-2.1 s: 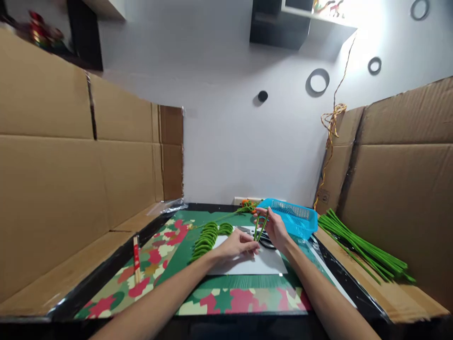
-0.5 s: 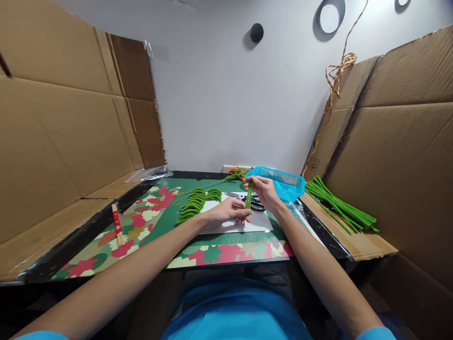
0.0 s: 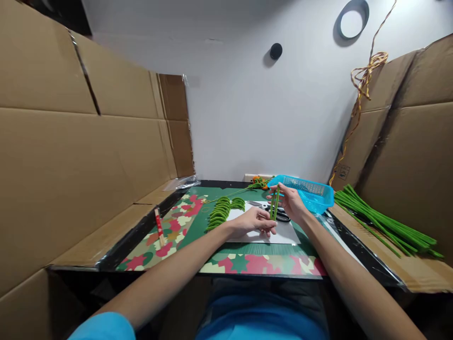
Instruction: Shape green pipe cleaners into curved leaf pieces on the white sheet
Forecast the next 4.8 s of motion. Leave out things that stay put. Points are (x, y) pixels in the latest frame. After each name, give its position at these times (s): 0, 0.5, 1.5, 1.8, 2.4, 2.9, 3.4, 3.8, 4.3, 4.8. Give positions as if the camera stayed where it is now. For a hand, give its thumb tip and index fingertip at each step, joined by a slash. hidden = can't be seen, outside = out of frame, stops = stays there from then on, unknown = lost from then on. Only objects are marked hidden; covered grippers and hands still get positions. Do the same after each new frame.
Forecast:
left hand: (277, 224)/(272, 229) (277, 222)/(271, 227) (279, 219)/(274, 224) (282, 221)/(277, 226) (281, 216)/(279, 225) (280, 217)/(279, 223) (281, 222)/(278, 227) stops

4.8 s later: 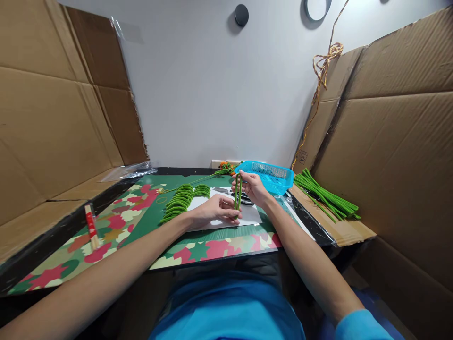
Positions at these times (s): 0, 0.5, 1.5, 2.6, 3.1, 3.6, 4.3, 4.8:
green pipe cleaner: (238, 193) (236, 196) (236, 195) (235, 197) (235, 197) (236, 197) (235, 199) (232, 204)
left hand: (241, 214)/(242, 214) (239, 217)/(241, 218) (238, 217)/(238, 217) (238, 216)/(235, 218) (238, 217)/(232, 218) (238, 217)/(236, 217) (239, 206)/(239, 211) (238, 211)/(235, 217)
right hand: (239, 170)/(233, 178) (237, 173)/(234, 180) (241, 171)/(232, 173) (239, 172)/(236, 175) (239, 174)/(236, 177) (240, 173)/(238, 176) (239, 174)/(236, 176) (229, 182)/(231, 191)

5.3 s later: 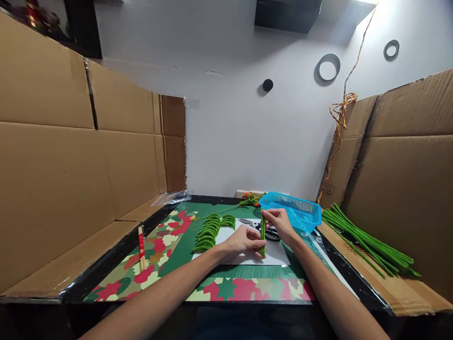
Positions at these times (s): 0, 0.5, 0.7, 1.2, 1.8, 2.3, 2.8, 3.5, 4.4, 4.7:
green pipe cleaner: (263, 234) (260, 230) (261, 226) (266, 224) (262, 227) (262, 224) (258, 238) (253, 240) stops
left hand: (268, 244)/(263, 250) (266, 240)/(262, 244) (268, 240)/(264, 243) (270, 233)/(267, 237) (266, 238)/(263, 241) (267, 237)/(264, 238) (265, 223)/(264, 234) stops
right hand: (260, 211)/(261, 220) (259, 208)/(258, 214) (261, 208)/(260, 214) (264, 202)/(261, 207) (261, 205)/(259, 207) (265, 204)/(260, 206) (260, 214)/(258, 214) (262, 215)/(259, 217) (263, 219)/(260, 221) (263, 219)/(259, 221)

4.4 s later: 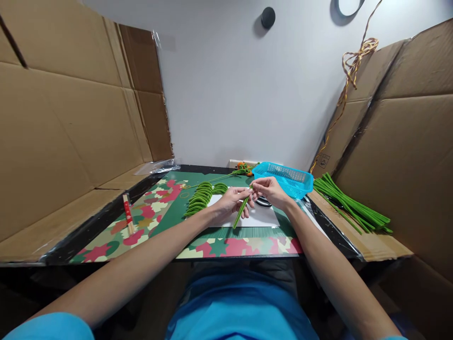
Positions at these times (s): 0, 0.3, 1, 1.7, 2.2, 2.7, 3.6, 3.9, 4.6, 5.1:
green pipe cleaner: (242, 207) (242, 208) (242, 211) (244, 198) (222, 162) (222, 167) (217, 170) (218, 166) (223, 169) (219, 169)
black-handled scissors: (261, 199) (261, 199) (261, 199) (261, 199) (261, 199) (256, 193) (252, 177) (257, 176) (254, 181) (252, 177)
left hand: (255, 190)/(253, 199) (255, 191)/(253, 200) (255, 192)/(255, 202) (255, 191)/(253, 199) (229, 165)/(230, 163) (224, 165)/(223, 165) (220, 168)/(222, 167) (223, 167)/(221, 166) (227, 169)/(226, 169) (224, 169)/(224, 164)
right hand: (253, 186)/(250, 189) (253, 187)/(249, 188) (252, 187)/(250, 191) (255, 178)/(254, 180) (252, 184)/(252, 191) (258, 193)/(254, 188) (253, 184)/(256, 173) (249, 177)/(246, 178) (258, 175)/(243, 191) (253, 185)/(252, 171)

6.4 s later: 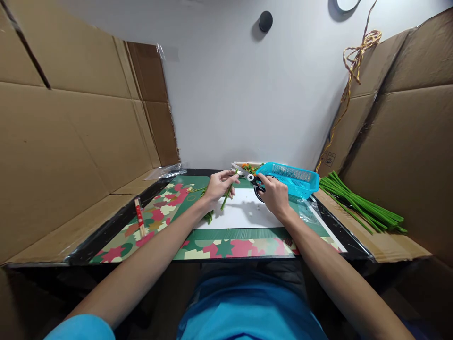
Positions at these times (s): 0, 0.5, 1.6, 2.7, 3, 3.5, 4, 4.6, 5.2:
green pipe cleaner: (228, 192) (221, 193) (219, 198) (219, 199) (219, 200) (220, 202) (220, 201) (227, 197) (238, 202)
black-handled scissors: (253, 180) (252, 182) (253, 186) (254, 187) (253, 186) (252, 187) (252, 187) (258, 183) (266, 180)
left hand: (241, 176)/(238, 175) (237, 171)/(235, 177) (242, 176)/(238, 181) (243, 176)/(240, 184) (245, 177)/(241, 186) (245, 179)/(242, 185) (246, 179)/(243, 184) (244, 178)/(242, 178) (247, 187)/(251, 189)
right hand: (261, 187)/(256, 176) (260, 188)/(254, 175) (257, 193)/(257, 181) (260, 195)/(257, 181) (259, 193)/(257, 182) (258, 196)/(256, 184) (259, 195)/(256, 183) (266, 191)/(262, 182) (263, 187)/(264, 181)

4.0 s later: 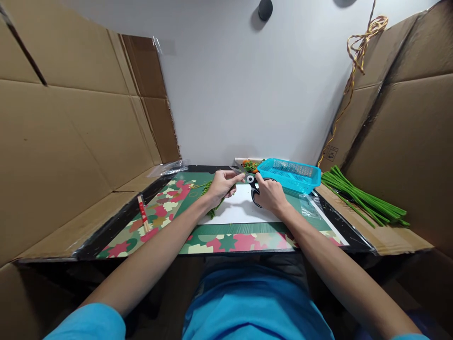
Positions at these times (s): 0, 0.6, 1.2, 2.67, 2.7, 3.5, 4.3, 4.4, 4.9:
green pipe cleaner: (222, 196) (228, 192) (239, 198) (226, 193) (225, 193) (229, 196) (239, 194) (239, 195) (245, 191)
black-handled scissors: (253, 182) (259, 179) (266, 175) (264, 187) (264, 187) (265, 188) (264, 190) hidden hidden
short green pipe cleaner piece: hidden hidden (236, 204) (253, 206) stops
left hand: (247, 174)/(244, 180) (245, 174)/(243, 174) (248, 183)/(252, 185) (236, 179)/(239, 178) (237, 179)/(239, 179) (247, 182)/(247, 188) (253, 189)/(253, 189) stops
right hand: (260, 191)/(257, 179) (267, 187)/(263, 177) (264, 182)/(265, 176) (271, 192)/(267, 183) (271, 192)/(267, 183) (270, 192)/(267, 187) (255, 188)/(250, 190) (255, 189)/(251, 191) (254, 191)/(253, 199)

